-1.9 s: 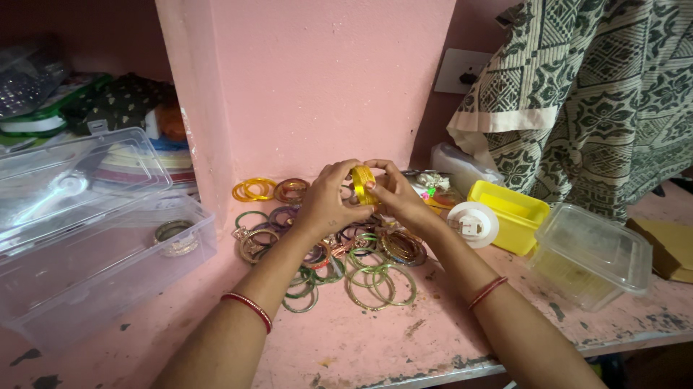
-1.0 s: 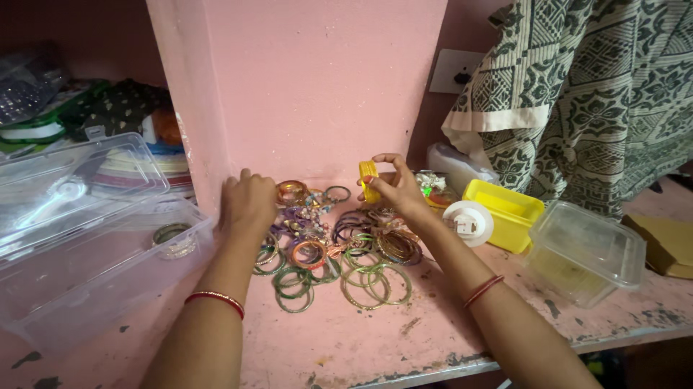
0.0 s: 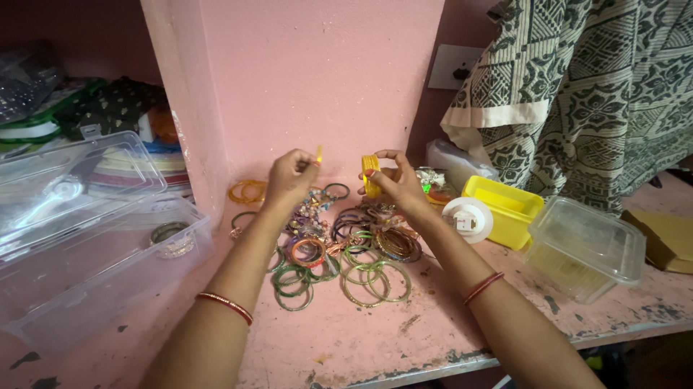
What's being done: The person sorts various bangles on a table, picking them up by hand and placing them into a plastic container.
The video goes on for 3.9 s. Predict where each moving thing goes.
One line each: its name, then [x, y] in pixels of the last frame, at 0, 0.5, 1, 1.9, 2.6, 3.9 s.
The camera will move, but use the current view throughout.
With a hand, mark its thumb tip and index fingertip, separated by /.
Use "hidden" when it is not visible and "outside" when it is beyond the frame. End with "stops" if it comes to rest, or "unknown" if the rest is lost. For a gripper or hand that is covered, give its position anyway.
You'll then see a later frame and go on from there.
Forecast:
stack of yellow bangles: [371, 176] [366, 179] [366, 177] [366, 180] [365, 189] [364, 197]
single yellow bangle: [318, 156] [356, 171] [354, 170] hidden hidden hidden
left hand: [316, 166]/[315, 165] [357, 181]/[359, 181] [365, 190]/[372, 178] [368, 195]/[375, 180] [368, 216]/[365, 161] [370, 215]/[371, 165]
right hand: [369, 173]/[378, 156] [368, 175]/[372, 160] [364, 177]/[371, 159] [365, 182]/[367, 161] [370, 180]/[365, 163] [367, 182]/[358, 167]

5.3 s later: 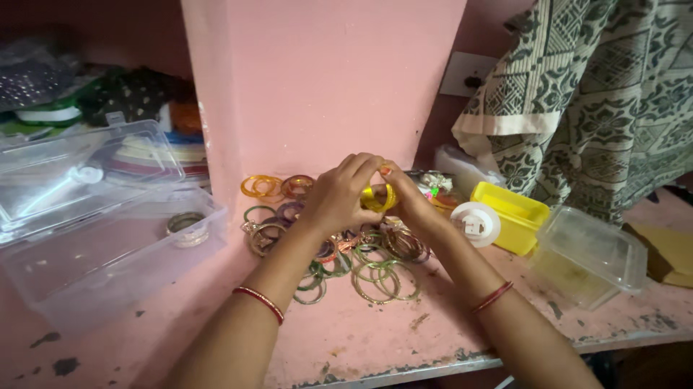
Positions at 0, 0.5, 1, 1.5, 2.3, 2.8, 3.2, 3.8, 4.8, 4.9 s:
stack of yellow bangles: [378, 194] [349, 166] [341, 163] [161, 196] [143, 246] [145, 267] [151, 270] [146, 261] stops
left hand: [379, 212]/[380, 162] [357, 189]/[344, 143] [360, 177]/[330, 141] [183, 206]/[139, 193] [109, 269]/[163, 244] [117, 256]/[165, 246] [149, 253]/[171, 248] [127, 245]/[168, 224] [261, 197]/[265, 188] [276, 196]/[278, 190]
right hand: [386, 168]/[371, 165] [373, 139]/[357, 151] [366, 168]/[373, 156] [367, 174]/[380, 154] [360, 185]/[372, 163] stops

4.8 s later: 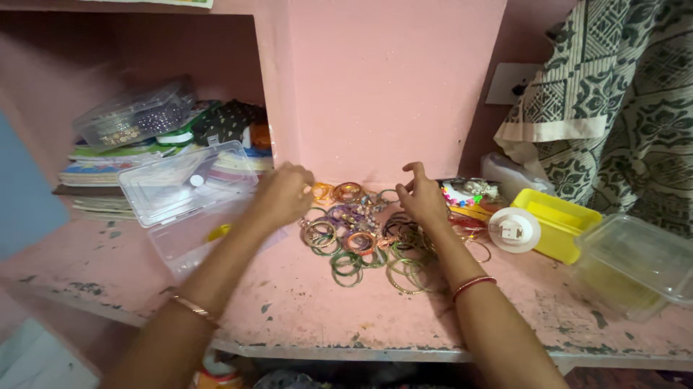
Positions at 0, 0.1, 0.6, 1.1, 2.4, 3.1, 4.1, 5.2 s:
bunch of orange bangles: [322, 192] [322, 192] [318, 184] [334, 194] [371, 187] [368, 190] [359, 190] [363, 183]
left hand: [309, 192]/[312, 185] [323, 193]/[325, 189] [324, 197]/[324, 198] [331, 194]/[325, 195] [367, 195]/[368, 191] [378, 211]/[373, 169] [360, 190]/[363, 177] [360, 181]/[349, 156]
right hand: [399, 188]/[408, 169] [400, 187]/[408, 170] [393, 190]/[400, 170] [388, 191]/[393, 173] [377, 194]/[377, 171] [376, 180]/[377, 191] [374, 190]/[364, 194] [362, 206]/[359, 164]

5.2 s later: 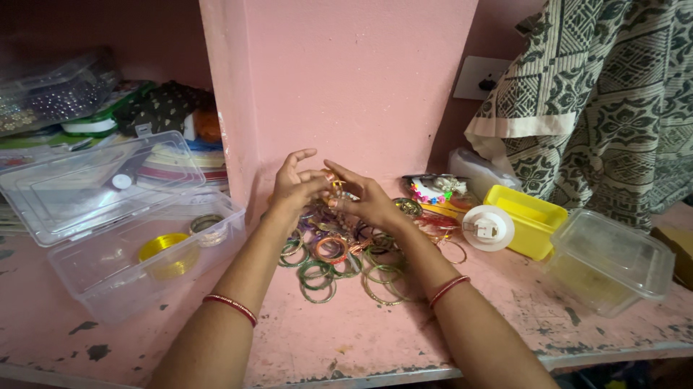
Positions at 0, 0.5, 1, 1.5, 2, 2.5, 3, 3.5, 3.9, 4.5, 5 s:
bunch of orange bangles: [334, 184] [333, 186] [336, 190] [336, 187] [336, 186] [336, 187] [339, 191] [340, 190] [333, 181] [342, 179] [349, 172]
left hand: [327, 179]/[313, 152] [329, 183]/[318, 154] [333, 185]/[330, 158] [328, 176]/[321, 164] [333, 184]/[333, 175] [333, 185]/[338, 185] [334, 187]/[338, 182] [341, 195]/[341, 181] [339, 198]/[333, 162] [337, 197]/[334, 159] [291, 204]/[291, 202]
right hand: [331, 208]/[326, 161] [331, 211]/[329, 160] [329, 214]/[326, 170] [329, 213]/[328, 170] [327, 212]/[328, 164] [329, 215]/[326, 164] [325, 221]/[320, 168] [322, 225]/[324, 157] [345, 178]/[345, 152] [343, 188]/[356, 156] [342, 184]/[360, 156]

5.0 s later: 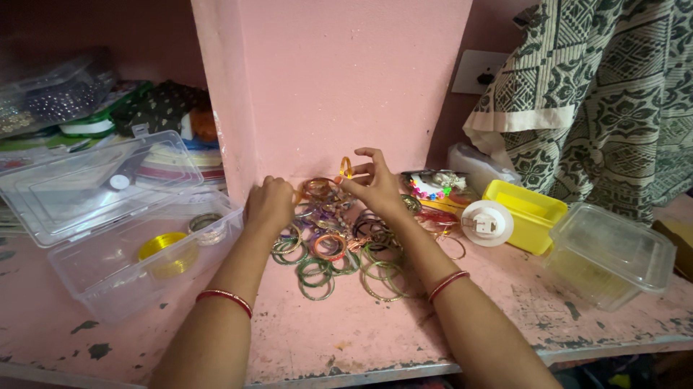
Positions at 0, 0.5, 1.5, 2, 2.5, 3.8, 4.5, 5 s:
bunch of orange bangles: [346, 170] [344, 172] [335, 178] [332, 183] [327, 185] [339, 182] [345, 175] [350, 169]
single orange bangle: [272, 197] [272, 197] [272, 197] [272, 197] [272, 197] [272, 197] [272, 197] [295, 197]
left hand: [289, 202]/[289, 200] [296, 191]/[290, 193] [330, 181]/[330, 179] [325, 183]/[327, 178] [323, 187]/[328, 179] [341, 203]/[340, 163] [341, 201]/[341, 156] [283, 205]/[284, 199]
right hand: [339, 182]/[357, 153] [336, 185]/[355, 153] [331, 197]/[333, 160] [329, 204]/[330, 162] [327, 211]/[320, 160] [347, 180]/[343, 156] [345, 190]/[353, 146] [344, 184]/[359, 149]

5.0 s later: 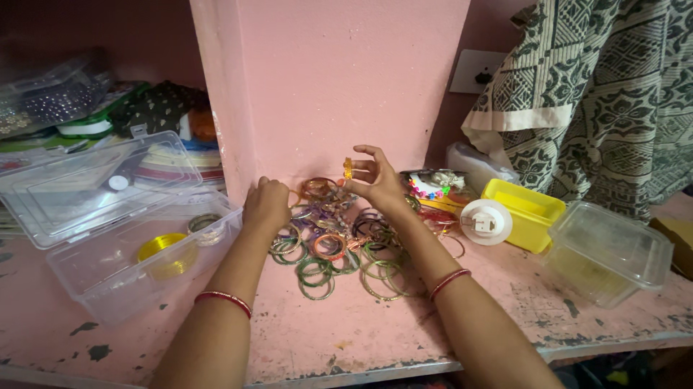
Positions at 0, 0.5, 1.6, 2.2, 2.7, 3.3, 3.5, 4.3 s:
bunch of orange bangles: [348, 170] [344, 175] [340, 189] [329, 188] [315, 183] [328, 178] [329, 178] [332, 183]
single orange bangle: [293, 198] [294, 200] [332, 197] hidden hidden hidden hidden hidden
left hand: [281, 206]/[282, 200] [283, 208]/[286, 202] [320, 195]/[334, 181] [322, 194]/[325, 190] [314, 172]/[320, 175] [318, 166]/[328, 170] [318, 166]/[329, 170] [332, 178]/[339, 179]
right hand: [342, 185]/[357, 149] [341, 192]/[351, 154] [331, 214]/[337, 160] [331, 197]/[341, 155] [339, 181]/[340, 159] [334, 194]/[333, 153] [333, 197]/[329, 158] [328, 204]/[327, 164]

